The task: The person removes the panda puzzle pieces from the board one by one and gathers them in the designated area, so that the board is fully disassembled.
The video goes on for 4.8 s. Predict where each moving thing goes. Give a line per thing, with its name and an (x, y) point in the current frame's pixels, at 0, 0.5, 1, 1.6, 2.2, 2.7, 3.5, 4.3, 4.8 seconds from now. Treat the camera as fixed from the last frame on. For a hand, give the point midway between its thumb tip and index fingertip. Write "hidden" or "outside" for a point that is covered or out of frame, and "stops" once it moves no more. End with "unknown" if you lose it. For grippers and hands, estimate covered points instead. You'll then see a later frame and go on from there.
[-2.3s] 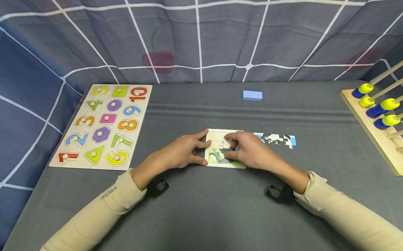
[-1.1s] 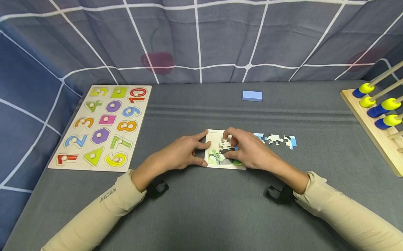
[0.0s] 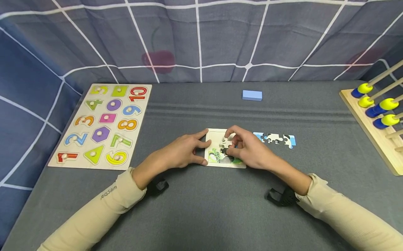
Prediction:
black and white center puzzle piece: (225, 149) (235, 152) (253, 152) (274, 153) (275, 151) stops
right hand: (225, 147) (237, 151) (254, 154) (274, 155) (275, 152) (276, 152) (276, 153) (256, 153) (236, 151)

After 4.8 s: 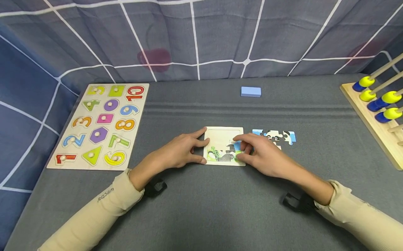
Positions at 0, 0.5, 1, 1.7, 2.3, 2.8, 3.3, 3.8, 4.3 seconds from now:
blue and black edge puzzle piece: (234, 146) (234, 147) (234, 147) (234, 147) (233, 145) (235, 143) (252, 142) (285, 140) (294, 147)
right hand: (234, 149) (233, 155) (230, 151) (231, 150) (232, 146) (234, 145) (251, 144) (284, 139) (298, 147)

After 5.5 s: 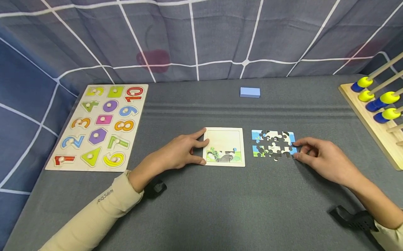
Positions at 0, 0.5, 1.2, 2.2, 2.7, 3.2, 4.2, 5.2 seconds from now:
green leafy corner puzzle piece: (212, 156) (212, 156) (212, 156) (212, 156) (212, 155) (212, 155) (215, 157) (264, 167)
right hand: (295, 151) (295, 150) (247, 156) (211, 157) (210, 156) (211, 155) (217, 153) (265, 163)

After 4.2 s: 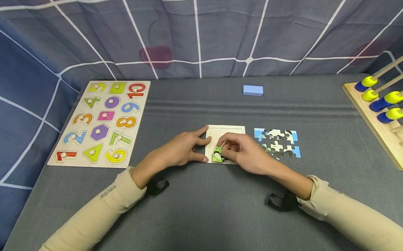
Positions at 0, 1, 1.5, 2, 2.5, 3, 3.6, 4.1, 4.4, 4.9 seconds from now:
green leafy corner puzzle piece: (218, 155) (267, 165) (263, 165) (264, 165) (264, 165) stops
right hand: (220, 151) (267, 161) (263, 161) (263, 163) (262, 163) (262, 163) (255, 161) (233, 156) (227, 155) (225, 155)

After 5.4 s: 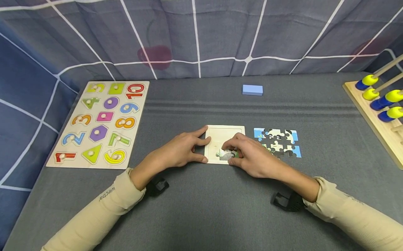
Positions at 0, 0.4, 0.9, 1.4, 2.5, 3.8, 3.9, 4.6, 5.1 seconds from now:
black, white and green edge puzzle piece: (225, 155) (225, 155) (224, 155) (224, 156) (259, 159) (280, 165) stops
right hand: (224, 157) (225, 158) (226, 156) (226, 155) (261, 159) (282, 166) stops

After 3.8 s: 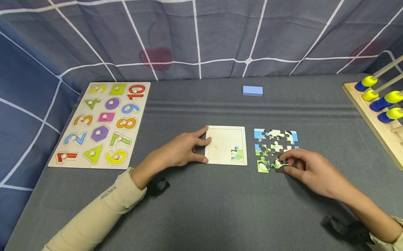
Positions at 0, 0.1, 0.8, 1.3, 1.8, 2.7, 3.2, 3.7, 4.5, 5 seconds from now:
green grassy corner puzzle piece: (237, 155) (237, 155) (237, 155) (237, 155) (237, 155) (237, 154) (237, 154) (238, 154) (241, 155) (267, 160)
right hand: (282, 166) (282, 166) (280, 169) (279, 167) (263, 163) (237, 157) (238, 157) (239, 155) (244, 153) (267, 157)

